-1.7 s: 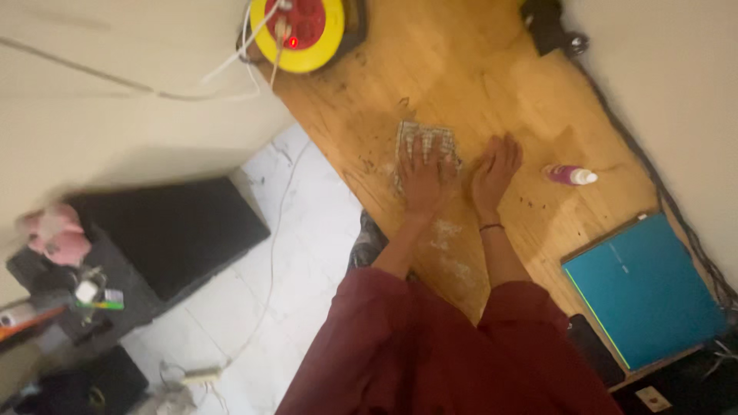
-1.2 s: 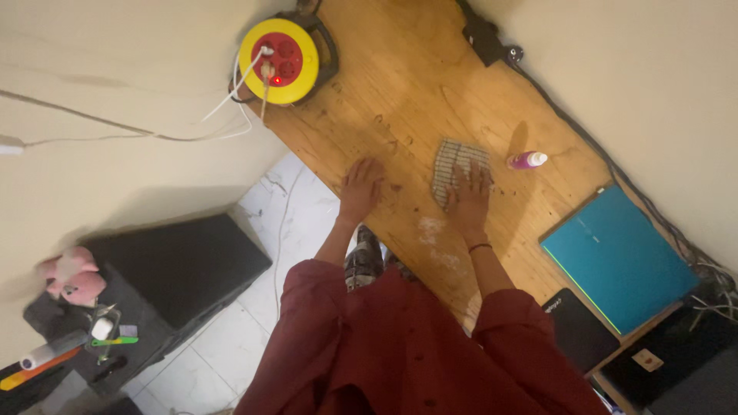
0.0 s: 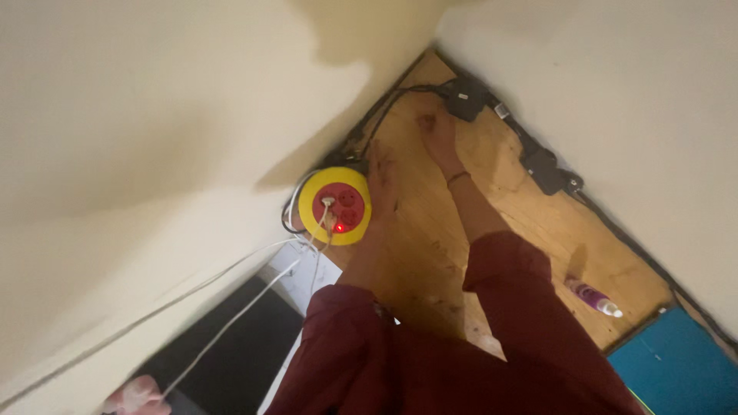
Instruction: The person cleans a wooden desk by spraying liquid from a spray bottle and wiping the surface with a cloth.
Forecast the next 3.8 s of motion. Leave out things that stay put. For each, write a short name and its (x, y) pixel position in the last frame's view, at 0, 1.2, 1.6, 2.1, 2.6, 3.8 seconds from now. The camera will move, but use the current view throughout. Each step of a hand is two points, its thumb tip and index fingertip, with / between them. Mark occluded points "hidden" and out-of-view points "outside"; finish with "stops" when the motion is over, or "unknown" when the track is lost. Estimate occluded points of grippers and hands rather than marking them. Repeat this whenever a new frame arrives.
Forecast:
black power adapter with cord: (465, 99) (452, 84) (461, 85) (445, 88) (451, 95) (451, 95)
left hand: (393, 166)/(377, 141) (437, 86)/(431, 55) (436, 80)/(430, 49) (438, 51)/(430, 20) (434, 67)/(431, 35) (447, 260)/(452, 234)
right hand: (420, 115)/(423, 98) (471, 70)/(471, 65) (465, 63)/(470, 53) (462, 62)/(461, 33) (465, 105)/(477, 112) (510, 272)/(506, 246)

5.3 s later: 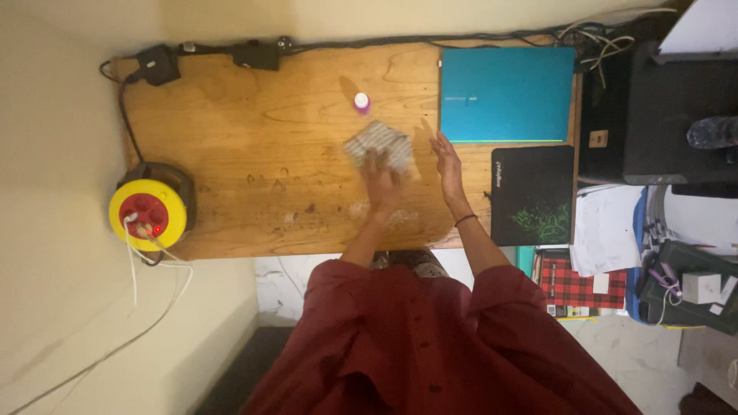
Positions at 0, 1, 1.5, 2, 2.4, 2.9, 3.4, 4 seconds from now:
checkered cloth: (379, 150) (417, 156) (414, 153) (402, 149) (377, 180) (310, 203) (287, 184) (304, 168)
purple spray bottle: (362, 104) (362, 104) (349, 117) (322, 168) (307, 191) (256, 217) (239, 225) (229, 228)
left hand: (392, 172)/(384, 149) (360, 134)/(346, 114) (341, 103)/(311, 95) (289, 156)/(281, 138) (278, 185)/(265, 165) (234, 223)/(215, 209) (217, 229)/(191, 221) (209, 234)/(185, 224)
right hand: (442, 149)/(439, 133) (406, 167)/(397, 147) (404, 164)/(394, 147) (390, 162)/(379, 145) (370, 198)/(355, 181) (299, 225)/(283, 206) (268, 206)/(256, 186) (282, 187)/(272, 167)

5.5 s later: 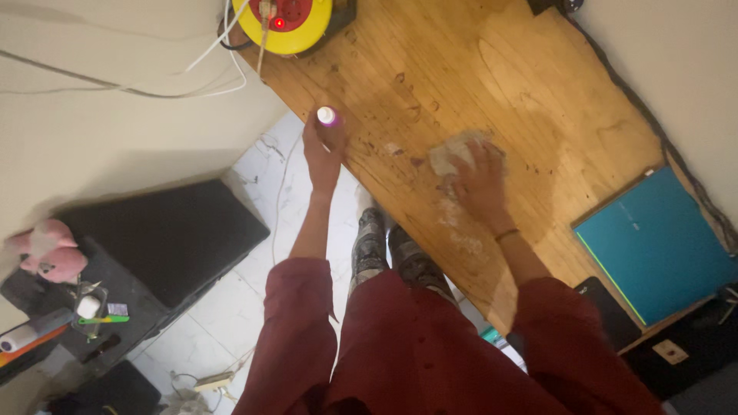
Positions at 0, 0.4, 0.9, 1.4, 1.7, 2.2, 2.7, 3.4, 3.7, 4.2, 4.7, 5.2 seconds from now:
checkered cloth: (466, 160) (454, 122) (449, 82) (448, 73) (421, 135) (421, 167) (442, 162) (451, 204) (526, 202) (468, 193) (427, 139) (414, 127)
left hand: (345, 135)/(319, 116) (383, 121)/(375, 101) (374, 118)/(364, 85) (376, 118)/(367, 86) (372, 119)/(366, 86) (375, 118)/(370, 83) (379, 118)/(372, 84) (377, 117)/(371, 85) (378, 115)/(371, 82) (378, 116)/(372, 82) (380, 115)/(370, 78) (379, 111)/(369, 75)
right hand: (455, 177)/(452, 155) (437, 143)/(439, 122) (429, 94)/(434, 69) (432, 91)/(426, 67) (418, 155)/(409, 134) (408, 190)/(402, 164) (435, 168)/(447, 143) (433, 211)/(447, 192) (498, 201)/(516, 185) (446, 202)/(458, 180) (409, 164)/(408, 134) (397, 151)/(394, 128)

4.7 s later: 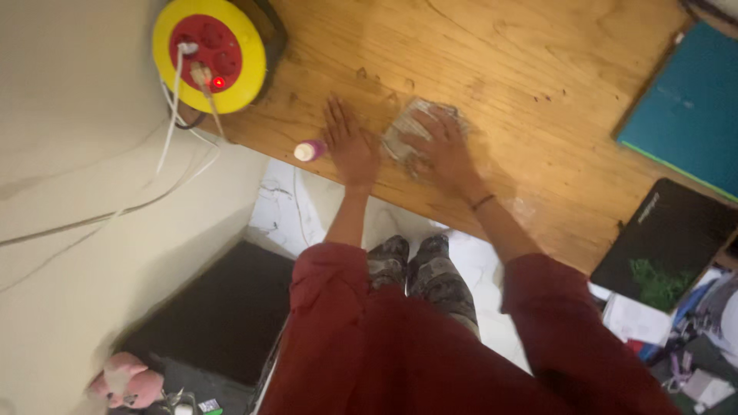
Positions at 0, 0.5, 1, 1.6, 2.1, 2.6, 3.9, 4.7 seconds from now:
checkered cloth: (423, 134) (406, 128) (410, 134) (449, 152) (442, 156) (419, 135) (591, 193) (573, 125)
left hand: (366, 130)/(341, 100) (364, 128)/(339, 98) (361, 127)/(338, 97) (361, 129)/(336, 99) (361, 126)/(336, 95) (361, 125)/(336, 95) (506, 103)/(515, 69) (505, 98)/(514, 65)
right hand: (416, 165)/(402, 137) (399, 157)/(386, 138) (394, 154)/(391, 133) (433, 162)/(429, 140) (418, 177)/(413, 153) (407, 156)/(392, 134) (567, 203)/(580, 183) (545, 132)/(568, 111)

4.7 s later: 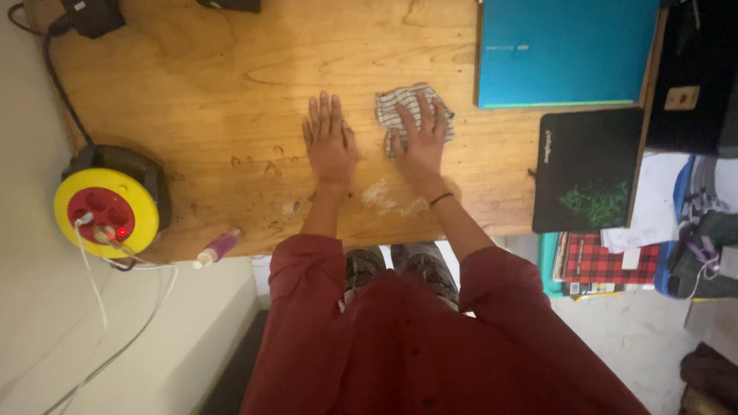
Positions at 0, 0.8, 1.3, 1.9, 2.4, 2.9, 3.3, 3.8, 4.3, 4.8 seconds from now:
checkered cloth: (413, 115) (452, 181) (471, 169) (464, 152) (427, 162) (415, 167) (416, 175) (428, 186) (446, 200) (464, 205)
left hand: (344, 124)/(334, 95) (371, 172)/(357, 132) (376, 173)/(363, 128) (361, 181)/(365, 138) (339, 172)/(335, 111) (337, 176)/(333, 111) (333, 178)/(330, 113) (331, 179)/(329, 116) (423, 190)/(418, 160) (447, 190)/(441, 190)
right hand: (395, 132)/(399, 108) (430, 187)/(442, 162) (450, 201)/(467, 155) (438, 181)/(458, 138) (398, 188)/(421, 149) (385, 186)/(410, 153) (390, 200)/(411, 162) (403, 199)/(431, 177) (471, 210)/(443, 192) (480, 213)/(478, 196)

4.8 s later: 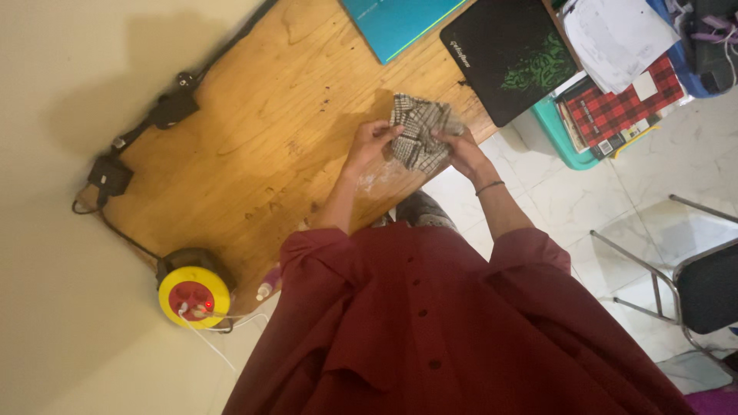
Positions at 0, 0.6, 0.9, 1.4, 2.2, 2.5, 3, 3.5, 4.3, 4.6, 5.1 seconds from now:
checkered cloth: (421, 133) (422, 124) (430, 123) (422, 124) (419, 101) (415, 78) (412, 110) (410, 107) (411, 110) (409, 111) (412, 101)
left hand: (400, 129)/(399, 131) (404, 114)/(401, 103) (413, 111)/(415, 107) (418, 118)/(410, 106) (406, 121)/(404, 111) (406, 115)/(414, 83) (404, 99)/(397, 85) (391, 97)/(392, 92) (402, 116)/(395, 127) (399, 116)/(382, 113) (398, 117)/(395, 91)
right hand: (434, 132)/(431, 118) (440, 117)/(442, 99) (441, 112)/(439, 93) (431, 107)/(441, 105) (430, 101)/(433, 87) (430, 78)/(429, 72) (414, 102)/(415, 77) (423, 90)/(423, 92) (429, 103)/(435, 91) (430, 102)/(430, 91) (400, 122)/(407, 91)

